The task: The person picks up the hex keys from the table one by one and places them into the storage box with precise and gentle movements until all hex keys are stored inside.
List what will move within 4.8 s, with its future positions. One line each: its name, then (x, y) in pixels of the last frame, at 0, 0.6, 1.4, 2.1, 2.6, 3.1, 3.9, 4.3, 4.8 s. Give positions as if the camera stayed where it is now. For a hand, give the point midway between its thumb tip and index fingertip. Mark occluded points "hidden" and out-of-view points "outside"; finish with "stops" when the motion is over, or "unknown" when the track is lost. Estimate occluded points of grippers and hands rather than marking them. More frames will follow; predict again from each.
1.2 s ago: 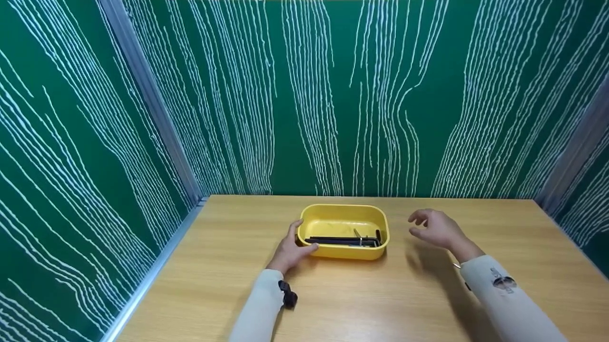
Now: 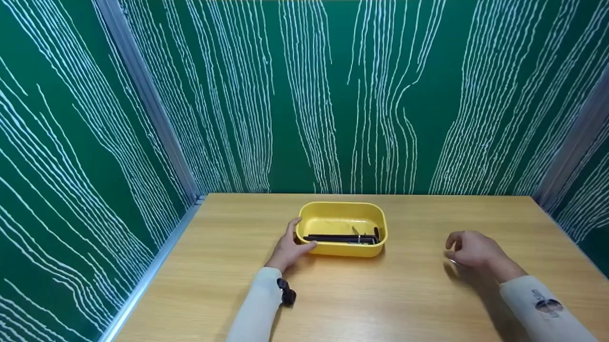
small silver hex key: (451, 260) (451, 259) (454, 262) (449, 255) (439, 247) (425, 236) (396, 221) (385, 222) (369, 224)
right hand: (458, 250) (465, 265) (469, 265) (461, 257) (452, 249) (441, 236) (410, 222) (398, 222) (381, 225)

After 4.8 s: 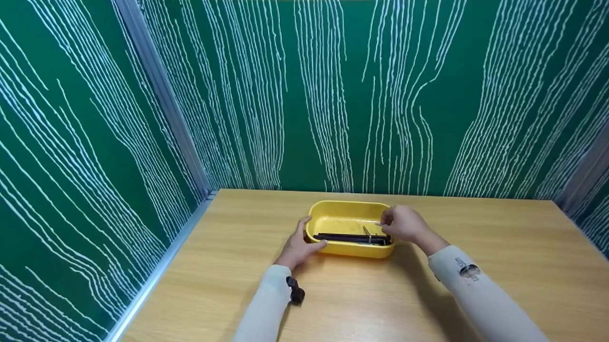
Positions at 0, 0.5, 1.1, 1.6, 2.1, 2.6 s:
small silver hex key: (381, 225) (367, 230) (366, 231) (366, 232) (365, 233) hidden
right hand: (393, 226) (381, 230) stops

